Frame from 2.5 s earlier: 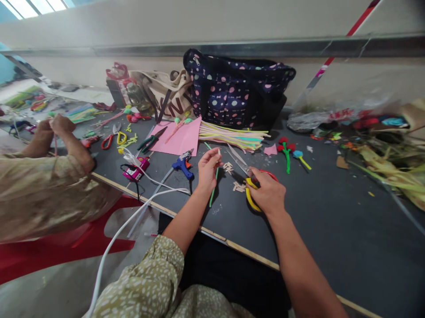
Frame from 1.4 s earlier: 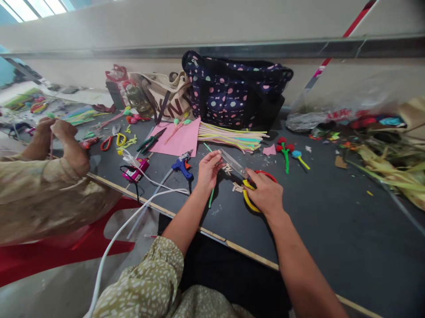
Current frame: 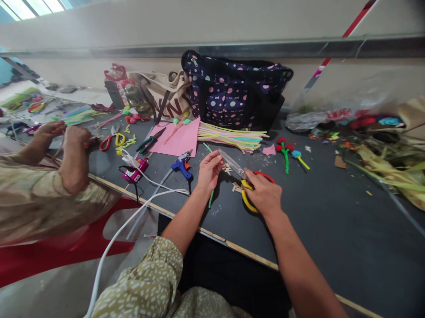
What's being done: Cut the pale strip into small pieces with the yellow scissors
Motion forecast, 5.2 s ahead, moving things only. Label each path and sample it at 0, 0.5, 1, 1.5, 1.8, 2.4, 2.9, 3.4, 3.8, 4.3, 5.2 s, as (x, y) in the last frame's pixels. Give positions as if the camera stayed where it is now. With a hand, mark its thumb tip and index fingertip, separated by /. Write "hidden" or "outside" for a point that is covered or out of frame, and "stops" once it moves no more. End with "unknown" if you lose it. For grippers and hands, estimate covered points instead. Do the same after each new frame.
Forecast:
yellow and red handled scissors: (244, 176) (255, 168) (265, 165) (265, 166) (266, 165) (265, 166) (264, 167) (260, 169) (248, 177) (243, 177) (242, 177)
small pale strip piece: (220, 152) (219, 152) (226, 162) (229, 167) hidden hidden hidden hidden hidden hidden hidden
small pale strip piece: hidden hidden hidden hidden hidden hidden (237, 181) (233, 162) (221, 156) (218, 154) (218, 154)
left hand: (223, 157)/(219, 152) (221, 156)/(219, 151) (223, 164)/(227, 161) (227, 168)/(230, 166) (229, 166)/(232, 165) (233, 182)/(236, 184) (235, 180)/(236, 182) (234, 163)/(234, 161) (224, 156)/(221, 155) (222, 157)/(219, 156) (221, 156)/(217, 156)
right hand: (244, 181)/(245, 169) (255, 179)/(256, 167) (263, 175)/(266, 166) (263, 175)/(265, 166) (264, 175)/(266, 165) (263, 176)/(263, 167) (262, 176)/(263, 167) (258, 178)/(258, 168) (247, 182)/(248, 170) (244, 182)/(243, 171) (244, 183)/(242, 172)

